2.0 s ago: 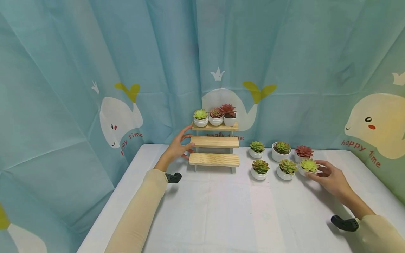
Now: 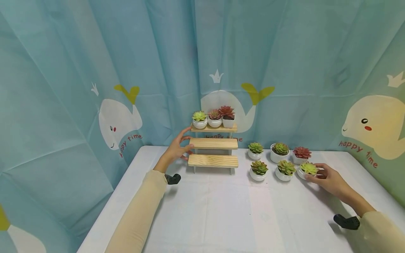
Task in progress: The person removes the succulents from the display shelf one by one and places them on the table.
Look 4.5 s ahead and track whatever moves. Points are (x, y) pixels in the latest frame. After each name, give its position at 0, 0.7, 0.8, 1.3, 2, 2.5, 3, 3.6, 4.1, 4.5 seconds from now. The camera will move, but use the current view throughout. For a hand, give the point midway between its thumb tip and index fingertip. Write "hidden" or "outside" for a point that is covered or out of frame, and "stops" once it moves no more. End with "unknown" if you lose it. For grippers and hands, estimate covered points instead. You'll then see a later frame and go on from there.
right hand: (311, 171) (315, 161) (315, 158) (302, 142) (262, 128) (242, 123) (233, 119) stops

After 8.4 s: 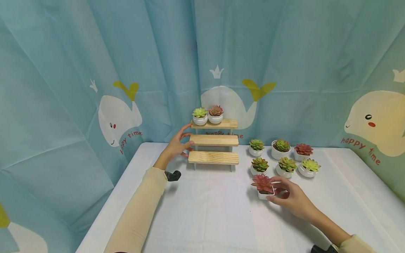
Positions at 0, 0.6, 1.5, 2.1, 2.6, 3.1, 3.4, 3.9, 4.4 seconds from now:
right hand: (269, 189) (267, 191) (268, 193) (272, 189) (278, 181) (267, 158) (255, 141) (240, 118) (229, 110)

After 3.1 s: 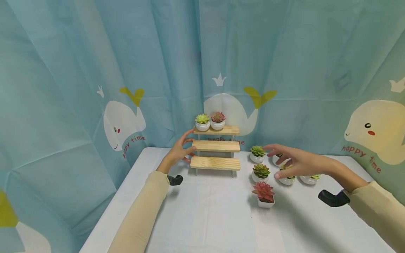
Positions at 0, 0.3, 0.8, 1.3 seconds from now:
right hand: (269, 163) (257, 146) (241, 124) (230, 116)

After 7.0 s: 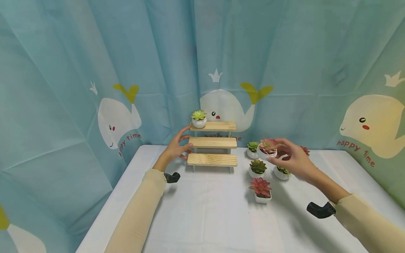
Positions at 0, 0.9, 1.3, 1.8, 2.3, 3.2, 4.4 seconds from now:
pink-green succulent in round white pot: (268, 148) (298, 171) (297, 182) (293, 190) (295, 192) stops
right hand: (270, 151) (300, 174) (300, 184) (296, 191) (298, 194) (297, 193) (308, 171)

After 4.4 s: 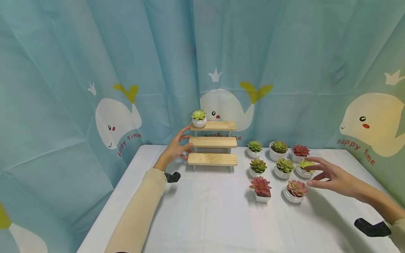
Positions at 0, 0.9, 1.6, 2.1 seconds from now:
right hand: (308, 170) (292, 147) (260, 131) (237, 122)

